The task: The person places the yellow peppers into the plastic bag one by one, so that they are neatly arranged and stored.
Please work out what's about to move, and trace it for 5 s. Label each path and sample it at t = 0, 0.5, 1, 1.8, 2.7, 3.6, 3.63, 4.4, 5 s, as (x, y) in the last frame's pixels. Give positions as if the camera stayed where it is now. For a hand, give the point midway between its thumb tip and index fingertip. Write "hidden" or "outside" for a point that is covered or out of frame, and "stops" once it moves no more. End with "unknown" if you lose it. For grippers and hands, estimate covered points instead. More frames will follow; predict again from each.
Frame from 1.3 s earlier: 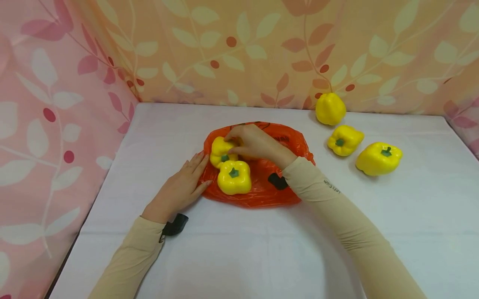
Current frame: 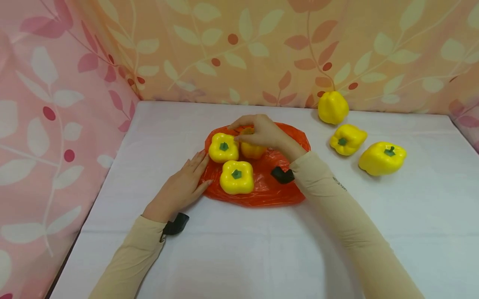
yellow bell pepper: (237, 177) (237, 177) (237, 177) (225, 168) (226, 169) (224, 169) (224, 169) (222, 169) (229, 170)
right hand: (230, 135) (228, 136) (240, 151) (232, 168) (233, 168) (234, 169) (233, 168) (232, 168) (239, 171)

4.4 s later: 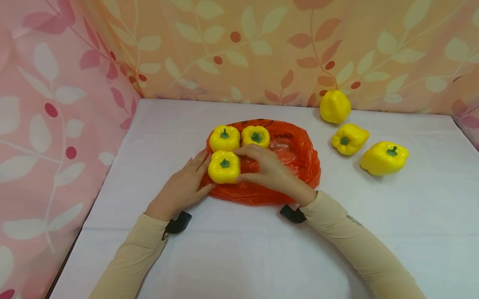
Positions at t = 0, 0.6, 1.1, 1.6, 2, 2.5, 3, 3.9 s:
right hand: (233, 167) (241, 170) (233, 170) (238, 168) (274, 162) (336, 150) (379, 145) (395, 148)

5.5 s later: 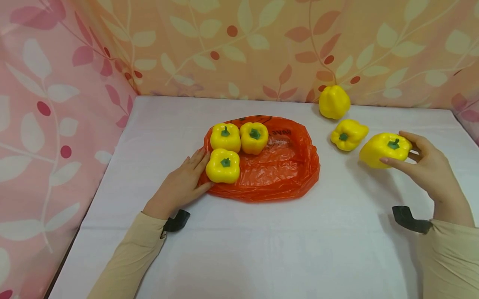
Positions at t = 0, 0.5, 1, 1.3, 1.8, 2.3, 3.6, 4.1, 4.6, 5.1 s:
yellow bell pepper: (385, 150) (383, 147) (371, 149) (356, 151) (311, 145) (268, 157) (256, 164) stops
right hand: (394, 143) (392, 141) (379, 145) (362, 147) (315, 144) (269, 156) (261, 162) (259, 162) (260, 161) (264, 158)

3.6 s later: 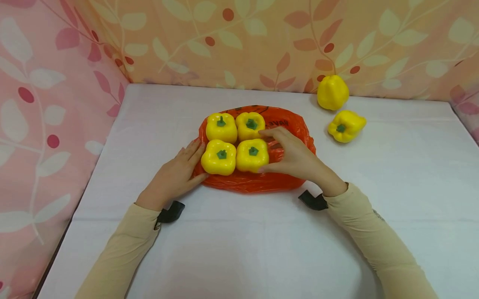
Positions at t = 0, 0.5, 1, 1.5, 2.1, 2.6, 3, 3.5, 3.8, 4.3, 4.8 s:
right hand: (257, 154) (255, 153) (256, 152) (260, 149) (273, 138) (299, 128) (327, 127) (358, 116) (361, 117) (357, 120) (358, 120)

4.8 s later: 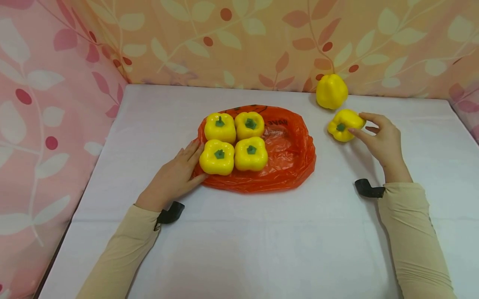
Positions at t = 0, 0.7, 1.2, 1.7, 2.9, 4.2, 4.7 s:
yellow bell pepper: (345, 125) (343, 124) (342, 122) (339, 118) (300, 139) (286, 157) (287, 153)
right hand: (357, 119) (357, 119) (357, 118) (355, 114) (315, 130) (296, 144) (297, 145)

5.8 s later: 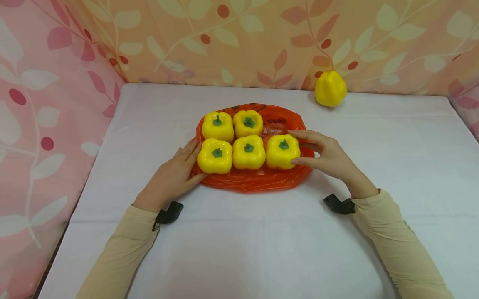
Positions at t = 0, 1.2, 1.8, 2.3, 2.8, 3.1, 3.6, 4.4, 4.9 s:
right hand: (291, 147) (297, 143) (315, 128) (338, 114) (341, 101) (341, 98) (340, 94) (338, 93) (334, 87)

